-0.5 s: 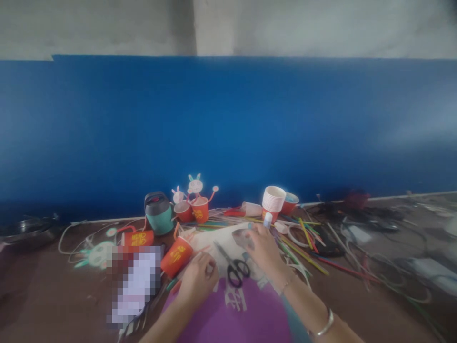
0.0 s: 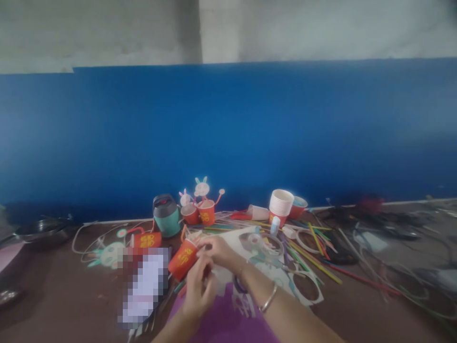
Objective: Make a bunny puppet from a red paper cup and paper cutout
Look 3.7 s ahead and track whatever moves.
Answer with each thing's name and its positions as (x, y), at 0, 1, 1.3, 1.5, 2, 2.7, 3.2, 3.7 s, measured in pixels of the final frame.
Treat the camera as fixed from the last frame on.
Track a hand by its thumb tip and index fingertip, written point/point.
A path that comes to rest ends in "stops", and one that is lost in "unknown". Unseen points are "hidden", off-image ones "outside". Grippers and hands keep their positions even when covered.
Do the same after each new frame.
red paper cup with straw arms: (184, 259) (215, 251) (218, 251) (217, 255) (215, 262) (223, 272) (223, 281) (223, 283)
left hand: (210, 274)/(211, 276) (211, 250)/(212, 251) (192, 236)/(204, 234) (199, 227)/(207, 221) (218, 230)/(220, 235) (226, 241)/(228, 246) (233, 242)/(233, 251) (235, 243)/(234, 253)
right hand: (198, 254)/(195, 252) (233, 236)/(231, 241) (235, 243)/(224, 245) (231, 245)/(222, 247) (229, 244)/(221, 241) (232, 234)/(229, 240) (233, 238)/(229, 243) (233, 238)/(230, 244)

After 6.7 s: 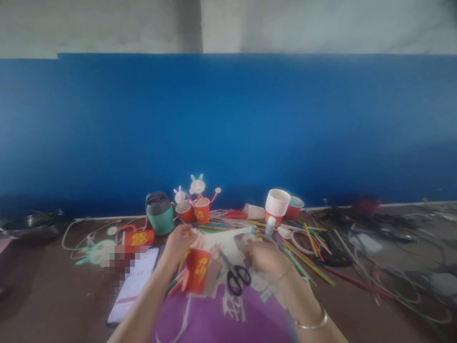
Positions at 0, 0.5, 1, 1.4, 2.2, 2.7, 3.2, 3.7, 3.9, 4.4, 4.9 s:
round white paper bunny face cutout: hidden hidden hidden (237, 253) (230, 252) (224, 247) (221, 243) (214, 257) (216, 264) hidden hidden
white tape roll: (244, 241) (244, 241) (244, 241) (244, 241) (244, 241) (249, 236) (239, 226) (229, 223) (227, 228) stops
left hand: (197, 233)/(191, 227) (199, 234)/(194, 226) (201, 232)/(200, 222) (240, 268)/(237, 238) (229, 250)/(235, 247) (227, 244)/(228, 244) (223, 248)/(221, 231) (209, 232)/(212, 246) (218, 237)/(218, 241) (220, 245)/(220, 238) (222, 246)/(219, 237)

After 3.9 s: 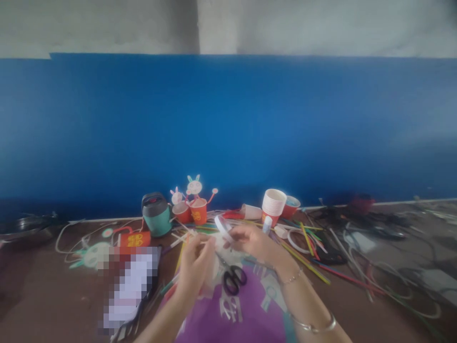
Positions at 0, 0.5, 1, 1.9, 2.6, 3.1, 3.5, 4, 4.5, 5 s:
red paper cup with straw arms: (191, 269) (191, 269) (191, 269) (191, 269) (191, 269) (191, 269) (191, 269) (193, 274) (201, 266) (208, 274)
round white paper bunny face cutout: (212, 265) hidden hidden hidden (211, 262) (196, 259) (197, 262) (176, 250) (183, 264) (191, 267)
white tape roll: (224, 229) (222, 230) (222, 230) (220, 235) (227, 233) (233, 237) (236, 239) (241, 243) hidden hidden
left hand: (214, 238)/(214, 241) (216, 246)/(216, 239) (219, 246)/(216, 238) (215, 241)/(214, 244) (205, 239)/(204, 241) (209, 239)/(205, 238) (210, 246)/(210, 237) (189, 226)/(188, 225) (206, 238)/(210, 234) (213, 244)/(219, 238)
right hand: (227, 246)/(222, 244) (220, 250)/(214, 248) (221, 250)/(215, 251) (223, 239)/(219, 250) (231, 229)/(237, 246) unknown

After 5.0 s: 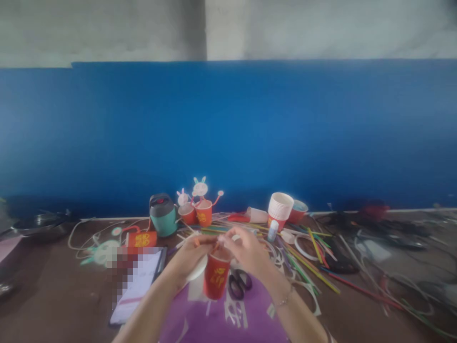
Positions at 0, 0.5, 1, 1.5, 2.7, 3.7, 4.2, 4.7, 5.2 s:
red paper cup with straw arms: (216, 274) (219, 276) (220, 275) (222, 272) (226, 269) (224, 270) (208, 239) (191, 239) (191, 240)
round white paper bunny face cutout: (196, 269) (197, 272) (195, 275) (197, 276) (211, 287) (207, 285) hidden hidden hidden
left hand: (219, 246)/(224, 240) (220, 248)/(224, 240) (220, 249)/(223, 241) (220, 246)/(223, 240) (219, 254)/(224, 256) (219, 249)/(221, 253) (211, 247)/(219, 241) stops
right hand: (225, 237)/(227, 242) (225, 237)/(227, 242) (224, 241)/(224, 236) (225, 240)/(223, 243) (227, 241)/(225, 246) (223, 240)/(220, 241) (220, 240)/(218, 250) (223, 236)/(222, 249) (225, 238)/(223, 251)

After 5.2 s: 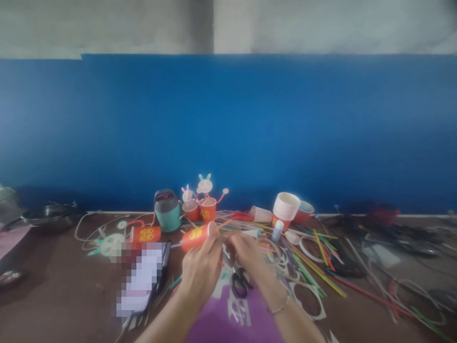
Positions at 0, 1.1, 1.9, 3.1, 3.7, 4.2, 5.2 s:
red paper cup with straw arms: (197, 237) (197, 238) (197, 238) (197, 237) (196, 237) (196, 237) (221, 255)
left hand: (213, 248)/(223, 240) (213, 249)/(225, 238) (215, 248)/(225, 238) (213, 247)/(223, 236) (210, 248)/(223, 234) (208, 251)/(224, 233) (216, 230)/(216, 226)
right hand: (230, 236)/(228, 249) (229, 239)/(230, 248) (228, 239)/(229, 248) (227, 237)/(225, 244) (226, 237)/(225, 245) (226, 239)/(223, 244) (242, 229)/(241, 235)

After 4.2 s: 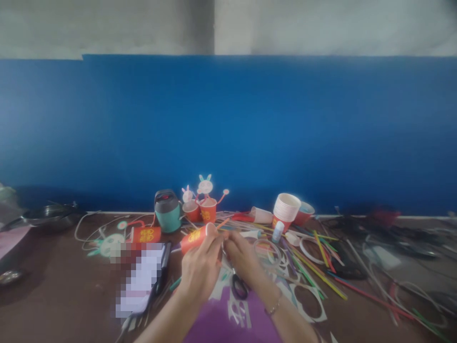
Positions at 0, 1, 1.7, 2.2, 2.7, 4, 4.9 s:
red paper cup with straw arms: (196, 238) (221, 256) (223, 267) (228, 275) (233, 293) (230, 295) (229, 295)
round white paper bunny face cutout: hidden (237, 245) (231, 233) (241, 228) (239, 239) (237, 242) (235, 244)
left hand: (208, 252)/(224, 234) (217, 231)/(217, 227) (222, 236)/(222, 241) (225, 237)/(223, 244) (238, 250)/(240, 251) (236, 259)/(241, 250) (234, 262)/(241, 249)
right hand: (227, 240)/(224, 245) (243, 230)/(242, 236) (235, 233)/(231, 236) (248, 223)/(241, 215) (243, 230)/(234, 226) (241, 235)/(235, 230) (240, 235)/(234, 232)

